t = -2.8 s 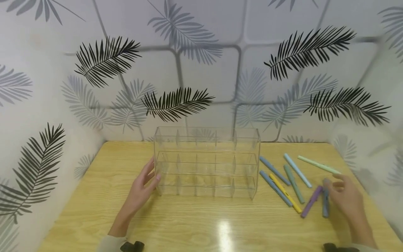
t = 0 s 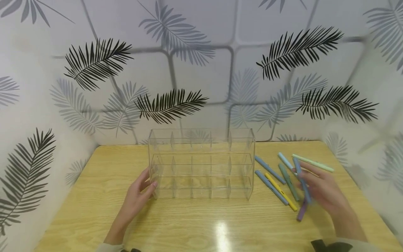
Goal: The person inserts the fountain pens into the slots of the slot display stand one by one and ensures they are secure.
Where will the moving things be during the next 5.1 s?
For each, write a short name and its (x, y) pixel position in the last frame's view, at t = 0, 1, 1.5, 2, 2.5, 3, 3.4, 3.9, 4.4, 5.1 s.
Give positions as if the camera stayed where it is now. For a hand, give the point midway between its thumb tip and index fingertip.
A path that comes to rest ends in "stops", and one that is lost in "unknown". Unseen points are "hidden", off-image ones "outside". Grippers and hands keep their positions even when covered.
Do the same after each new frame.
blue fountain pen: (302, 180) (270, 156) (239, 141) (205, 121) (196, 117) (188, 125) (186, 129) (189, 132) stops
right hand: (291, 164) (271, 136) (244, 122) (216, 106) (205, 105) (196, 111) (194, 115) (199, 119) (212, 115) (264, 130)

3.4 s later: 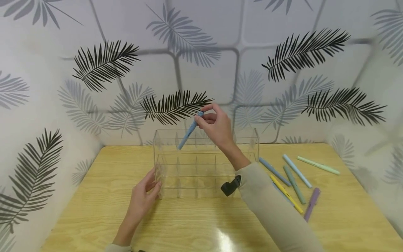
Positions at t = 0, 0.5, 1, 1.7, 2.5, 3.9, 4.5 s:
mint green fountain pen: (319, 165) (319, 165) (319, 165) (319, 165) (319, 165) (322, 166) (328, 156)
right hand: (199, 116) (204, 120) (218, 116) (270, 132) (312, 145) (321, 168) (322, 160)

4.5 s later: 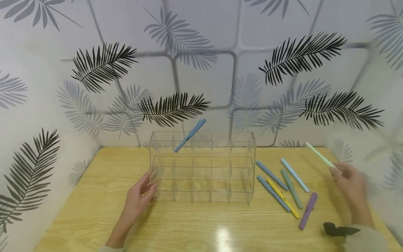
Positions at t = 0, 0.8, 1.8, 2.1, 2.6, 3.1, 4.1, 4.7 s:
mint green fountain pen: (324, 159) (314, 150) (292, 139) (277, 133) (252, 122) (228, 120) (208, 134) (210, 136)
right hand: (320, 164) (317, 150) (301, 128) (287, 122) (262, 110) (238, 108) (217, 121) (220, 122)

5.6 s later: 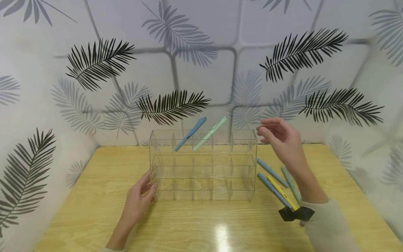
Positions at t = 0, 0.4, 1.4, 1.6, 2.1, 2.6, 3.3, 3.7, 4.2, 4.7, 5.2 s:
light blue fountain pen: (296, 171) (296, 171) (296, 171) (292, 169) (293, 170) (295, 167) (295, 161) (294, 157) (280, 140) (260, 122) (247, 117)
right hand: (257, 127) (274, 139) (290, 157) (288, 160) (286, 166) (288, 162) (285, 152) (281, 146) (274, 130) (264, 109) (253, 106)

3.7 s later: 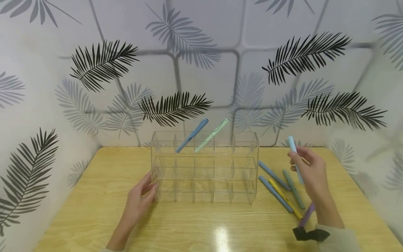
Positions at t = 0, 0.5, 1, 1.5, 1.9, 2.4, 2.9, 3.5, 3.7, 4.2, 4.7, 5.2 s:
light blue fountain pen: (296, 160) (283, 143) (263, 124) (250, 119) (237, 128) (231, 133) (231, 135) stops
right hand: (283, 149) (276, 132) (266, 112) (255, 108) (245, 116) (239, 120) (242, 122) (247, 124) (253, 126) (264, 142) (265, 154) (264, 162)

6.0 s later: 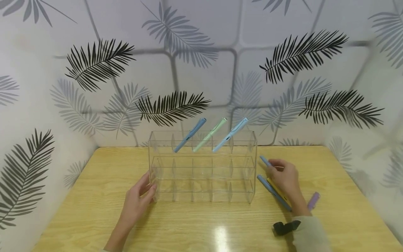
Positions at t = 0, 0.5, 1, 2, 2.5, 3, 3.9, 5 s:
blue fountain pen: (272, 168) (281, 157) (279, 158) (233, 153) (206, 149) (192, 159) stops
right hand: (265, 161) (272, 148) (274, 140) (239, 138) (218, 137) (203, 147) (203, 148) (253, 154)

